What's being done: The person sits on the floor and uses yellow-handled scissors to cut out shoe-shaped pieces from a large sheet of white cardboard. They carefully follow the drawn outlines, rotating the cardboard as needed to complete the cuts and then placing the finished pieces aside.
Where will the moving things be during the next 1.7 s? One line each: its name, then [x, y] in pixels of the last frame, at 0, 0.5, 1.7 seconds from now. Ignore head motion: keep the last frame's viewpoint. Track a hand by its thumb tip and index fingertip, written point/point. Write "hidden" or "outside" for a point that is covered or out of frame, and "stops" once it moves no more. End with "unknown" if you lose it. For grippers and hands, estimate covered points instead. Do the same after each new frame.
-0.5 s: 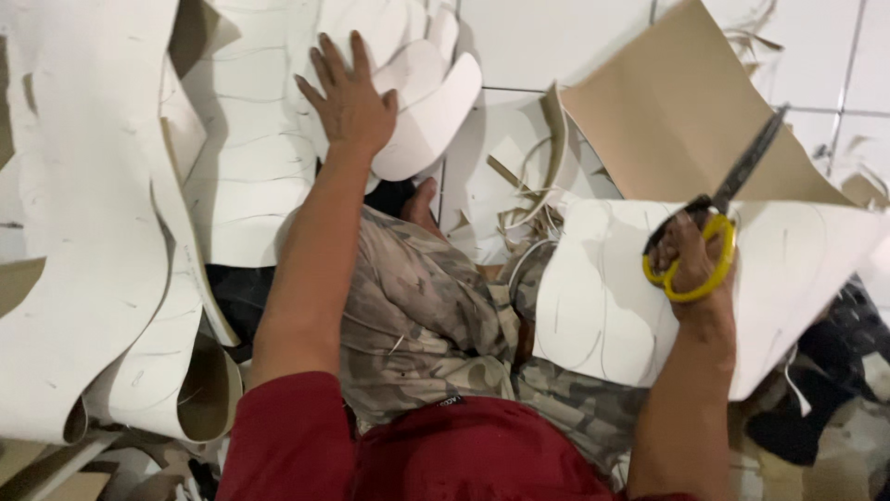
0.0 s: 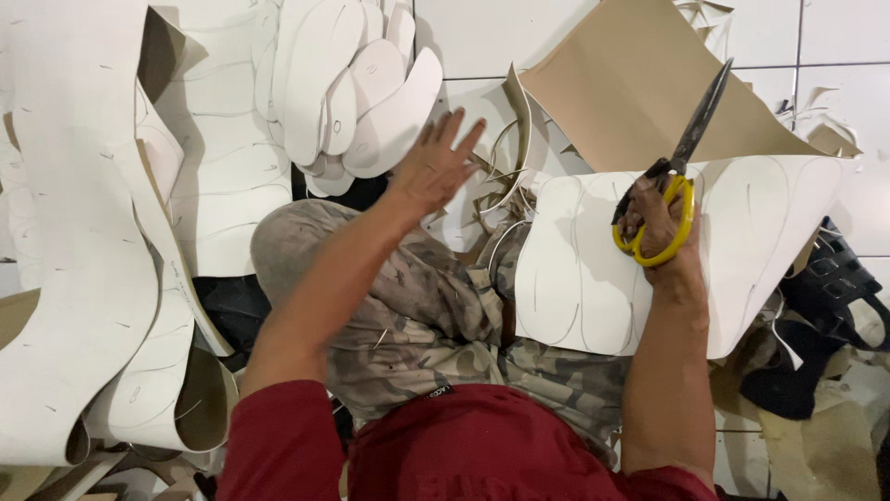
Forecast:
left hand: [476, 167]/[482, 122] [520, 202]/[517, 175] [500, 151]/[502, 130]

